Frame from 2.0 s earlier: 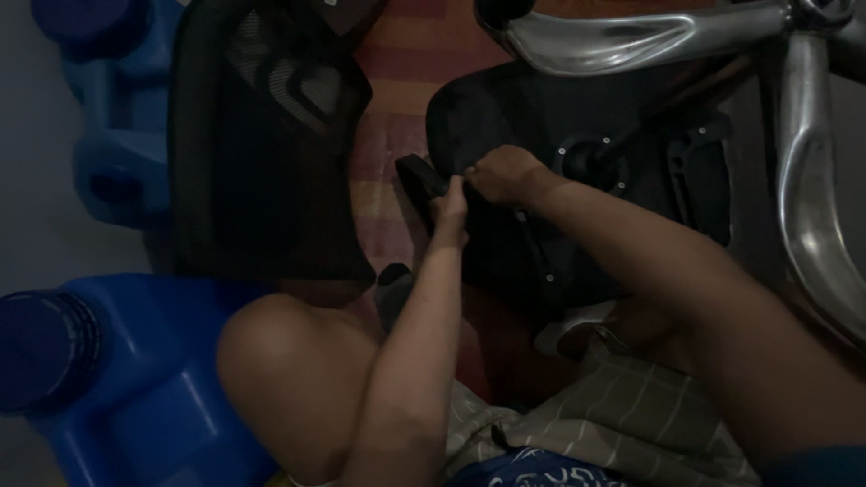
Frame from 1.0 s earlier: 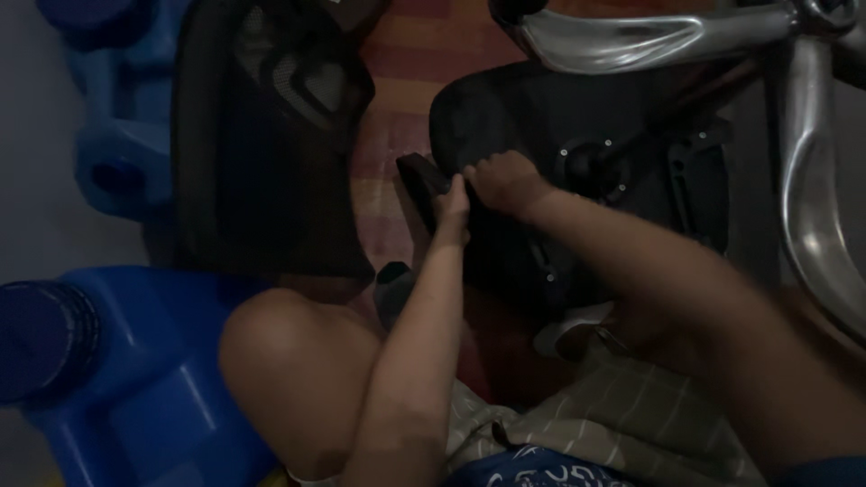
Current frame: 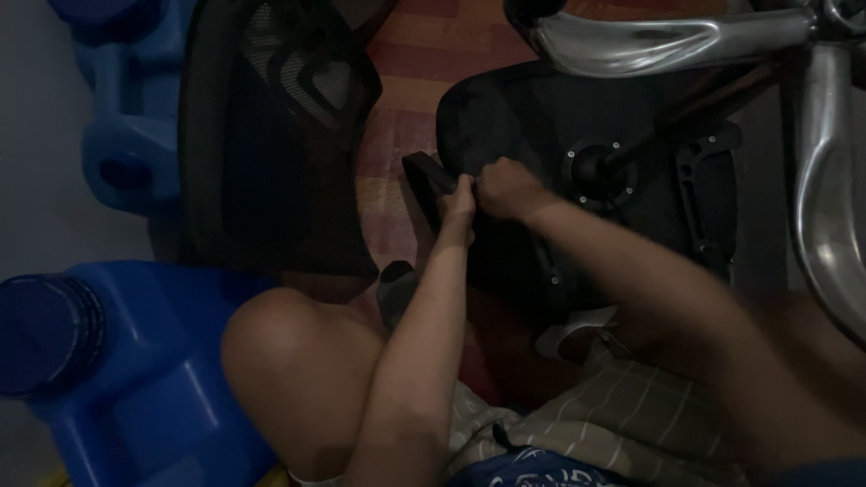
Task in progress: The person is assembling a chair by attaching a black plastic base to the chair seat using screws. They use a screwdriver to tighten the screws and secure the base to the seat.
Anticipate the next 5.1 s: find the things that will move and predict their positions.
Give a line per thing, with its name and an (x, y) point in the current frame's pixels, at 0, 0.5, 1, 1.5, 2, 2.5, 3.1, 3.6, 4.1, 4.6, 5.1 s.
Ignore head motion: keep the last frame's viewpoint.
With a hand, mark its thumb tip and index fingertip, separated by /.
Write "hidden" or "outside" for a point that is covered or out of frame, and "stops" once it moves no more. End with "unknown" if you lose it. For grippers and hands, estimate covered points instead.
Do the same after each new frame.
black office chair seat with armrests and chrome wheeled base: (598, 168) (597, 167) (594, 169) (598, 171) (577, 155) (588, 147) (581, 121) (555, 100) (542, 95) (539, 94) (550, 95)
left hand: (470, 176)/(456, 196) (467, 176)/(454, 196) (464, 175)/(455, 196) (473, 179)/(460, 197) (505, 213)/(437, 195) (508, 205)/(444, 177) (503, 174)/(441, 145) (488, 183)/(422, 169) (496, 188)/(424, 186) (503, 185)/(430, 182) (561, 171)/(546, 141)
right hand: (481, 187)/(490, 189) (485, 186)/(492, 182) (486, 187)/(484, 180) (491, 176)/(498, 190) (607, 117)/(674, 93) (678, 79)/(652, 72) (654, 39)/(625, 27) (589, 47)/(615, 10) (563, 36)/outside (545, 38)/outside (561, 42)/(594, 0)

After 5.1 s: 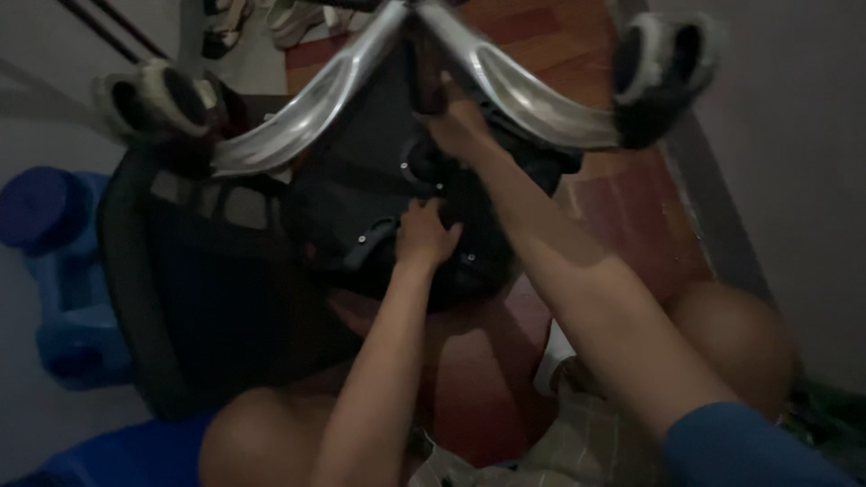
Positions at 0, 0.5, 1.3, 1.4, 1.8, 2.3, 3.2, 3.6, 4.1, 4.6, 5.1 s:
black office chair seat with armrests and chrome wheeled base: (426, 162) (401, 171) (414, 150) (414, 140) (426, 128) (428, 117) (423, 125) (427, 121) (428, 136) (428, 154) (436, 145)
small metal hex key screwdriver: hidden hidden hidden hidden hidden hidden hidden hidden (533, 109) (557, 162) (532, 169)
left hand: (459, 227)/(441, 201) (492, 188)/(468, 151) (521, 182)/(534, 137) (522, 178)/(532, 133) (520, 174)/(533, 127) (537, 171)/(532, 128) (554, 175)/(539, 141) (553, 167)/(541, 139) (551, 155)/(541, 140) (555, 141)/(548, 127) (528, 156)/(544, 125)
right hand: (417, 115)/(436, 69) (578, 140)/(587, 131) (545, 151)/(535, 142) (538, 149)/(531, 143) (525, 142)/(526, 143) (522, 137)/(517, 128) (444, 143)/(439, 142) (449, 128)/(450, 134) (539, 109)/(529, 110) (562, 149)/(549, 156) (571, 133)/(571, 131)

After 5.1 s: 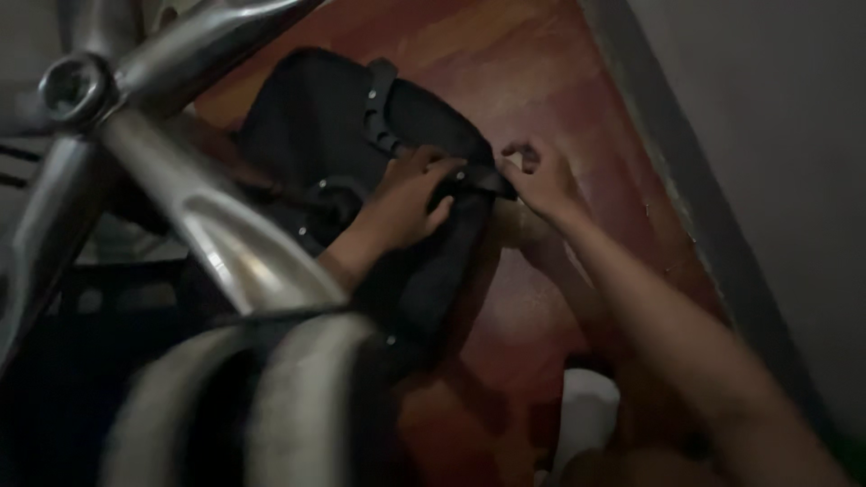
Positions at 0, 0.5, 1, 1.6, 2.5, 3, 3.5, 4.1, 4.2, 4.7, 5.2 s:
black office chair seat with armrests and chrome wheeled base: (336, 208) (315, 221) (334, 210) (354, 183) (359, 192) (354, 197) stops
small metal hex key screwdriver: (455, 213) (394, 255) (331, 269) (279, 321) (282, 321) (284, 335) (282, 341) (290, 337) (300, 325) (298, 329) (295, 334)
left hand: (446, 203)/(460, 163) (337, 278)/(337, 257) (318, 316)/(325, 328) (300, 282)/(299, 306) (320, 289)/(321, 319) (322, 297)/(323, 318) (327, 295)/(323, 314) (326, 295)/(324, 314) stops
right hand: (500, 160)/(505, 152) (403, 271)/(398, 261) (333, 262)/(331, 258) (285, 326)/(277, 316) (287, 321)/(277, 312) (287, 334)/(283, 324) (290, 336)/(283, 328) (289, 333)/(287, 323) (298, 323)/(303, 311) (303, 306)/(312, 284) (303, 344)/(308, 330)

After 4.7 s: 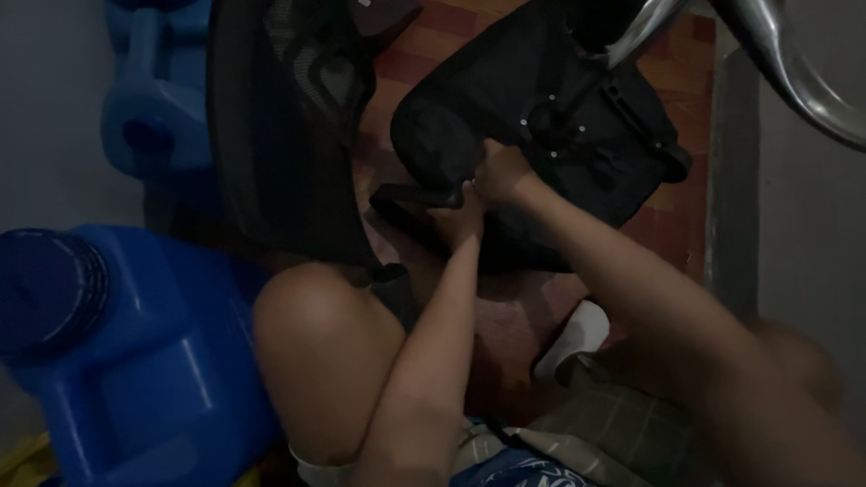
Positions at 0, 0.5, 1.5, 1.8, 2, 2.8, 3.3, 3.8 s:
left hand: (468, 182)/(432, 205) (469, 182)/(433, 207) (470, 180)/(431, 201) (469, 180)/(429, 202) (469, 180)/(429, 207) (471, 181)/(434, 203) (468, 178)/(429, 208) (470, 184)/(459, 206)
right hand: (475, 170)/(483, 161) (489, 189)/(486, 185) (495, 176)/(498, 171) (478, 173)/(495, 167) (478, 190)/(481, 172) (481, 169)/(497, 173) (489, 168)/(498, 165) (480, 167)/(499, 174)

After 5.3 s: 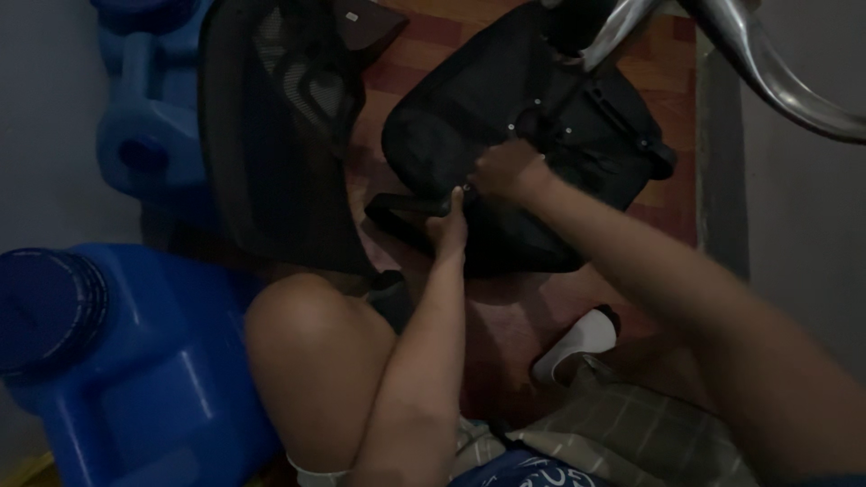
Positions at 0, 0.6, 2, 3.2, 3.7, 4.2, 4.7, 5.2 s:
right hand: (478, 181)/(493, 180) (478, 194)/(480, 183) (484, 193)/(477, 178) (473, 186)/(488, 187) (489, 195)/(481, 184) (467, 168)/(484, 170) (482, 186)/(487, 183) (475, 199)/(480, 178)

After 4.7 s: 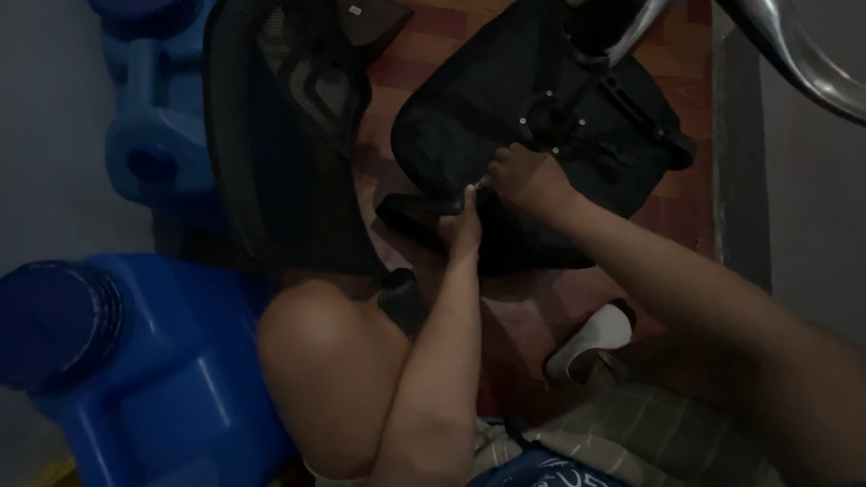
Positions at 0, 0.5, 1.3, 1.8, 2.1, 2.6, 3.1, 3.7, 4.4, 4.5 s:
right hand: (489, 184)/(494, 182) (482, 198)/(486, 176) (480, 174)/(498, 175) (486, 181)/(502, 175) (475, 184)/(492, 191) (489, 194)/(496, 194) (481, 160)/(491, 173) (492, 180)/(498, 173) (501, 188)/(497, 182) (503, 190)/(499, 181)

